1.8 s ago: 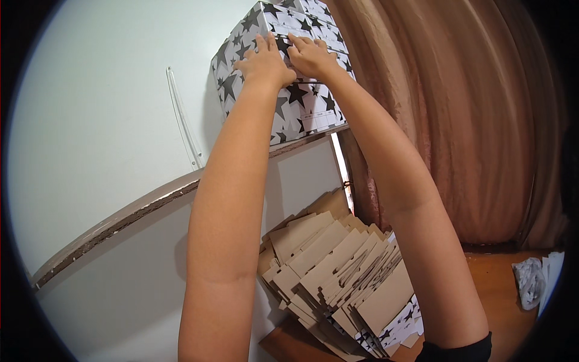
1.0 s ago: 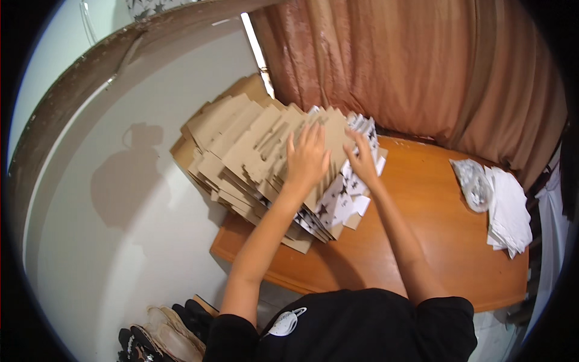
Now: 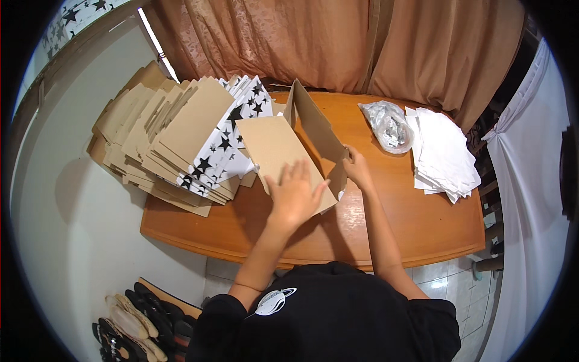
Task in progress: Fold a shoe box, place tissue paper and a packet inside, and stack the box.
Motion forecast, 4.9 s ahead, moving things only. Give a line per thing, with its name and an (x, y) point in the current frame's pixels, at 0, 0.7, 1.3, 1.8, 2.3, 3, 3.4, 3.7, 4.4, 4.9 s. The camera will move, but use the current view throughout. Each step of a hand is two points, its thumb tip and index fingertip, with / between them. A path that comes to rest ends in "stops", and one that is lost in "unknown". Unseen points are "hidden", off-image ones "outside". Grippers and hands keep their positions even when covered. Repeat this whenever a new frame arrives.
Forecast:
star-patterned foldable shoe box: (294, 154) (338, 189) (344, 189) (338, 189) (336, 187) (339, 187) (340, 188) (339, 184) (339, 181) (340, 186)
left hand: (323, 188)/(303, 164) (310, 194)/(266, 181) (290, 204)/(287, 182) (287, 206)/(282, 187) (284, 196)/(273, 182) (280, 201)/(288, 184) (291, 202)/(289, 185) (293, 196)/(287, 180) (289, 188)/(288, 179) (289, 213)/(292, 206)
right hand: (343, 159)/(343, 145) (375, 205)/(374, 187) (387, 206)/(392, 181) (378, 202)/(384, 181) (379, 195)/(387, 179) (384, 200)/(381, 186) (381, 200)/(382, 186) (377, 197)/(382, 182) (382, 189)/(383, 179) (378, 214)/(385, 206)

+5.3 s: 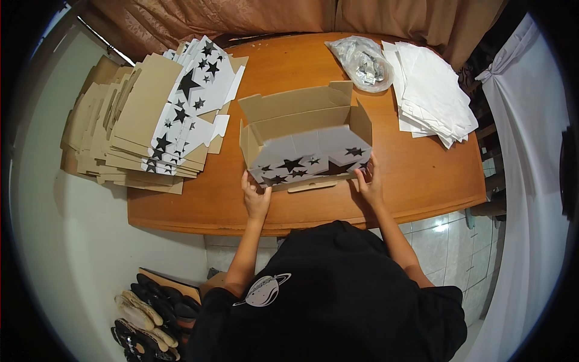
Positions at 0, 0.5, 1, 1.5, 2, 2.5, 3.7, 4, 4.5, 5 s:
star-patterned foldable shoe box: (308, 140) (306, 141) (308, 145) (310, 163) (308, 163) (305, 163) (308, 167) stops
left hand: (269, 184)/(247, 173) (274, 184)/(255, 173) (258, 172)/(253, 177) (274, 198)/(253, 173) (275, 201)/(255, 176) (272, 200)/(234, 173) (276, 201)/(262, 176) (286, 205)/(274, 177) (287, 190)/(282, 174) (331, 176)/(326, 151)
right hand: (356, 170)/(369, 153) (353, 175)/(363, 161) (363, 158)/(370, 166) (360, 187)/(367, 175) (371, 150)/(395, 113) (344, 128)/(350, 104) (335, 164)/(328, 142) (331, 169)/(328, 159) (334, 168)/(331, 160) (366, 186)/(375, 173)

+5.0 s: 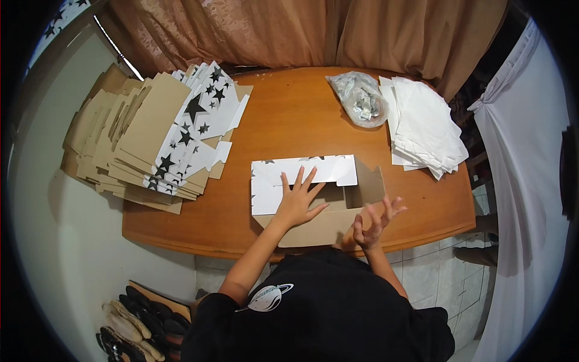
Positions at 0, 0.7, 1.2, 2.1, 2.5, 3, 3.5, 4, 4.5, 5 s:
left hand: (326, 206)/(323, 183) (316, 205)/(323, 184) (304, 203)/(312, 188) (269, 208)/(263, 200) (295, 216)/(285, 201) (296, 216)/(287, 202) (295, 203)/(287, 188) (302, 206)/(302, 170) (278, 198)/(262, 163) (339, 214)/(357, 170)
right hand: (359, 216)/(369, 205) (319, 218)/(331, 193) (329, 224)/(333, 199) (341, 208)/(345, 191) (331, 214)/(338, 196) (332, 213)/(339, 197) (333, 213)/(338, 195) (332, 204)/(335, 186) (318, 188)/(315, 169) (360, 210)/(369, 194)

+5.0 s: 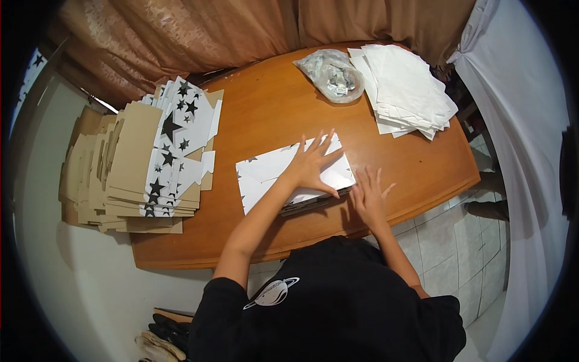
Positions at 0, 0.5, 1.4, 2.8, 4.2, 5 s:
star-patterned foldable shoe box: (294, 176) (301, 165) (313, 115) (316, 146) (318, 160) (318, 160)
white tissue paper sheet: (407, 87) (407, 87) (407, 87) (407, 87) (408, 86) (318, 111)
left hand: (333, 198)/(342, 150) (347, 181)/(349, 145) (298, 184)/(272, 120) (314, 152)/(301, 133) (392, 114)/(392, 104) (294, 183)/(292, 181)
right hand: (355, 189)/(360, 171) (345, 198)/(367, 174) (344, 180)/(369, 135) (349, 186)/(348, 174) (406, 123)/(409, 112) (347, 181)/(336, 169)

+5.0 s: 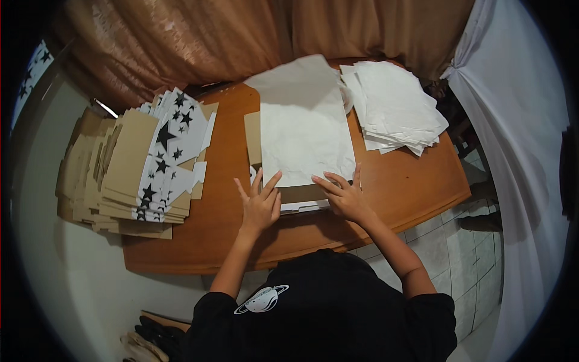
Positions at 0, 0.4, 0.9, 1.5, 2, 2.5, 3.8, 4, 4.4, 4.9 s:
white tissue paper sheet: (303, 127) (299, 146) (300, 145) (298, 152) (298, 153) (301, 158) stops
left hand: (278, 196)/(276, 195) (280, 214)/(277, 213) (300, 160)/(297, 134) (296, 176)/(302, 149) (287, 175)/(299, 155) (287, 207)/(301, 196) (301, 206)/(307, 174) (310, 172)/(312, 149) (329, 116)/(325, 103) (325, 120)/(321, 121)
right hand: (330, 196)/(319, 184) (326, 220)/(312, 209) (319, 164)/(318, 134) (324, 172)/(311, 144) (324, 174)/(310, 148) (324, 201)/(304, 187) (322, 202)/(313, 185) (323, 172)/(316, 158) (348, 110)/(345, 104) (341, 114)/(341, 113)

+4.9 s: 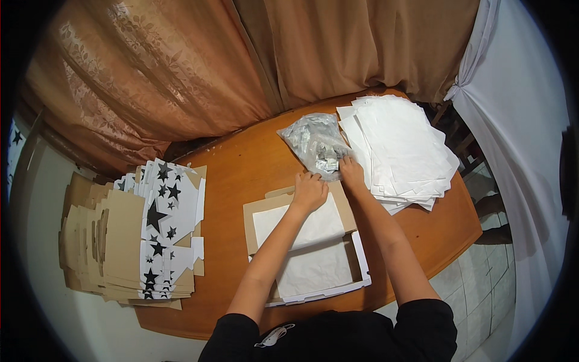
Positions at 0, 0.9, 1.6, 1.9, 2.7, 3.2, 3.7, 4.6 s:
white tissue paper sheet: (305, 246) (305, 246) (305, 246) (305, 246) (305, 238) (305, 255) (312, 268) (308, 270)
small silica packet: hidden (329, 207) (295, 255) (290, 260) (290, 260) hidden hidden hidden
left hand: (325, 185)/(322, 184) (330, 214)/(326, 207) (241, 267)/(239, 257) (252, 257)/(239, 241) (267, 237)/(264, 229) (259, 249)/(267, 247) (260, 268)/(269, 270) (302, 285)/(307, 280)
right hand: (342, 167)/(342, 165) (337, 213)/(338, 197) (303, 268)/(299, 259) (338, 234)/(337, 225) (342, 219)/(341, 207) (354, 229)/(346, 231) (361, 240)/(355, 245) (334, 286)/(330, 280)

